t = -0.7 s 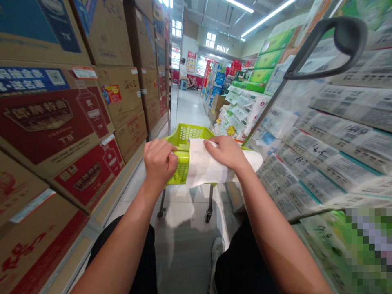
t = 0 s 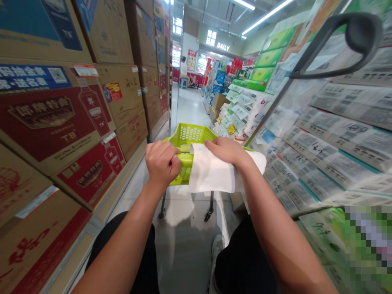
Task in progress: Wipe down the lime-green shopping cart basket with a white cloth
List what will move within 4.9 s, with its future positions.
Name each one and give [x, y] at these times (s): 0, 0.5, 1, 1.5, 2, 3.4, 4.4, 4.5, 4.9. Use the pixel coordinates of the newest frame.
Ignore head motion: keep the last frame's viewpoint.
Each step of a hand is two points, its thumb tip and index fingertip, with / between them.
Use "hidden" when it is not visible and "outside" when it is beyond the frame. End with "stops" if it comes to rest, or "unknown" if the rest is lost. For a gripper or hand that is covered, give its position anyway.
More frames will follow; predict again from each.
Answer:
lime-green shopping cart: [194, 154] [194, 155] [188, 153] [192, 148] [192, 150] [191, 147] [190, 151] [188, 152] [183, 153]
white cloth: [219, 171] [218, 174] [216, 161] [218, 163] [218, 161] [223, 168] [221, 172] [219, 174] [208, 166]
left hand: [177, 155]/[179, 159] [175, 157]/[179, 160] [173, 154]/[177, 158] [183, 150]/[186, 153] [184, 154]/[187, 157] [180, 158]/[182, 164] [176, 159]/[176, 164] [176, 159]/[176, 165] [164, 155]/[164, 160]
right hand: [205, 142]/[211, 152] [204, 149]/[211, 146] [205, 158]/[208, 144] [199, 138]/[213, 146] [207, 152]/[209, 142] [206, 145]/[216, 154] [210, 144]/[219, 155] [204, 144]/[214, 153] [191, 162]/[193, 145]

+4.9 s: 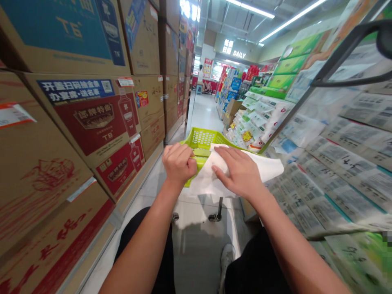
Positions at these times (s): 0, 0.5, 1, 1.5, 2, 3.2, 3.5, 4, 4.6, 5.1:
lime-green shopping cart: [207, 157] [210, 159] [215, 161] [233, 162] [233, 174] [231, 177] [232, 178] [224, 170] [227, 162] [225, 165]
white cloth: [232, 171] [240, 176] [235, 179] [272, 225] [266, 187] [251, 198] [249, 197] [241, 186] [217, 169] [256, 185]
left hand: [190, 158]/[190, 163] [189, 157]/[188, 162] [167, 142]/[175, 143] [242, 187]/[244, 161] [210, 167]/[209, 173] [186, 159]/[189, 163] [188, 160]/[188, 166] [180, 146]/[181, 143] [200, 149]/[197, 151] [198, 150]/[195, 153]
right hand: [215, 166]/[216, 151] [236, 148]/[239, 163] [244, 169]/[240, 177] [290, 188]/[278, 183] [282, 163]/[271, 160] [250, 185]/[251, 192] [249, 184]/[248, 190] [243, 174]/[242, 182] [209, 161]/[210, 159] [256, 172]/[255, 179]

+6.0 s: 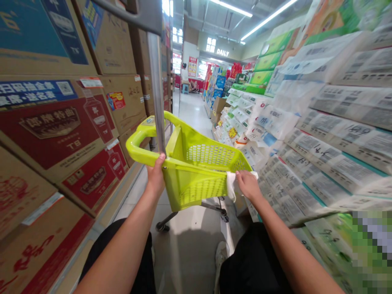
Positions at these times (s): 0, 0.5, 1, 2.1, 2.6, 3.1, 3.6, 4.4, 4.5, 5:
lime-green shopping cart: [195, 166] [197, 162] [188, 163] [198, 162] [191, 163] [198, 164] [198, 166] [203, 167] [205, 167] [199, 171]
white cloth: [236, 184] [194, 175] [231, 182] [207, 176] [231, 177] [203, 178] [221, 180] [230, 186] [218, 183] [236, 193]
left hand: [162, 154]/[163, 155] [169, 155]/[171, 156] [157, 153]/[159, 153] [172, 159]/[172, 159] [164, 159]/[163, 158] [165, 157]/[165, 157] [167, 160]/[168, 159] [169, 159]/[172, 159] [169, 158]/[172, 158] [158, 162]/[164, 161]
right hand: [236, 172]/[237, 178] [183, 168]/[189, 163] [229, 171]/[232, 175] [196, 173]/[199, 166] [229, 167]/[231, 175] [194, 162]/[200, 172] [207, 164]/[211, 174] [215, 170]/[217, 176] [205, 168]/[207, 174] [225, 186]/[225, 181]

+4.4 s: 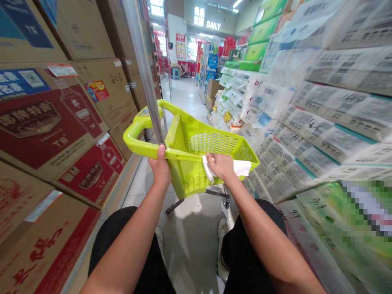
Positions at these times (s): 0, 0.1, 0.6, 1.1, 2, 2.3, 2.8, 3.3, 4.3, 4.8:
lime-green shopping cart: [196, 153] [198, 152] [192, 157] [189, 154] stops
white cloth: [225, 168] [213, 167] [230, 175] [232, 169] [225, 170] [218, 171] [205, 167] [233, 167] [208, 168] [217, 166]
left hand: [160, 146]/[164, 147] [160, 146]/[164, 147] [147, 150]/[155, 149] [150, 150]/[154, 149] [148, 148]/[154, 149] [145, 147]/[151, 147] [148, 147]/[153, 147] [148, 149]/[156, 148] [147, 145]/[154, 145] [150, 147]/[157, 148]
right hand: [209, 154]/[212, 161] [199, 154]/[202, 159] [219, 168]/[220, 165] [231, 159]/[230, 164] [208, 160]/[211, 162] [214, 160]/[215, 162] [192, 156]/[193, 159] [231, 158]/[227, 163] [198, 158]/[199, 162] [199, 153]/[200, 158]

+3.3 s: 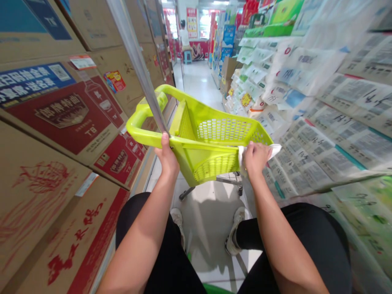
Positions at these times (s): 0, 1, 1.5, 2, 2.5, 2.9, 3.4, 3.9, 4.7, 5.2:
lime-green shopping cart: [207, 140] [206, 139] [204, 140] [201, 142] [201, 141] [200, 143] [201, 136] [202, 135] [199, 136] [200, 139]
white cloth: [252, 155] [224, 156] [234, 154] [254, 156] [227, 160] [255, 161] [223, 161] [216, 169] [213, 178] [213, 185]
left hand: [162, 135]/[170, 136] [161, 132]/[168, 132] [165, 134]/[171, 136] [158, 134]/[165, 135] [156, 133]/[164, 133] [153, 132]/[163, 133] [169, 132]/[147, 130] [190, 138]/[168, 130] [203, 151]/[184, 133] [183, 149]/[174, 134]
right hand: [250, 145]/[245, 151] [213, 145]/[214, 150] [214, 140]/[215, 146] [233, 144]/[233, 149] [219, 156]/[220, 149] [231, 151]/[233, 154] [211, 167]/[211, 147] [212, 173]/[213, 155] [216, 183]/[219, 178] [206, 181]/[208, 179]

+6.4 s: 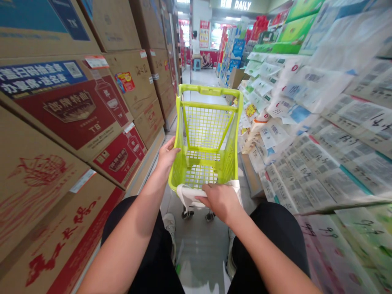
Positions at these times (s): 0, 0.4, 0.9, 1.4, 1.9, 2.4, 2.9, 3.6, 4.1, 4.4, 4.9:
white cloth: [202, 194] [199, 194] [208, 196] [217, 190] [227, 173] [225, 158] [229, 154] [231, 130] [233, 146] [236, 169] [234, 163]
left hand: [182, 150]/[178, 135] [183, 148]/[179, 136] [182, 158]/[183, 140] [178, 159]/[180, 140] [177, 160]/[182, 142] [180, 162]/[184, 144] [182, 159]/[182, 140] [184, 165]/[185, 142] [185, 162]/[184, 142] [188, 163]/[188, 143] [187, 159]/[187, 141]
right hand: [197, 197]/[206, 193] [195, 195]/[203, 192] [210, 186]/[216, 191] [232, 180]/[240, 171] [235, 149]/[248, 135] [233, 151]/[236, 152] [234, 155]/[242, 140] [232, 126]/[238, 115] [233, 145]/[240, 131] [241, 176]/[245, 159] [235, 164]/[241, 149]

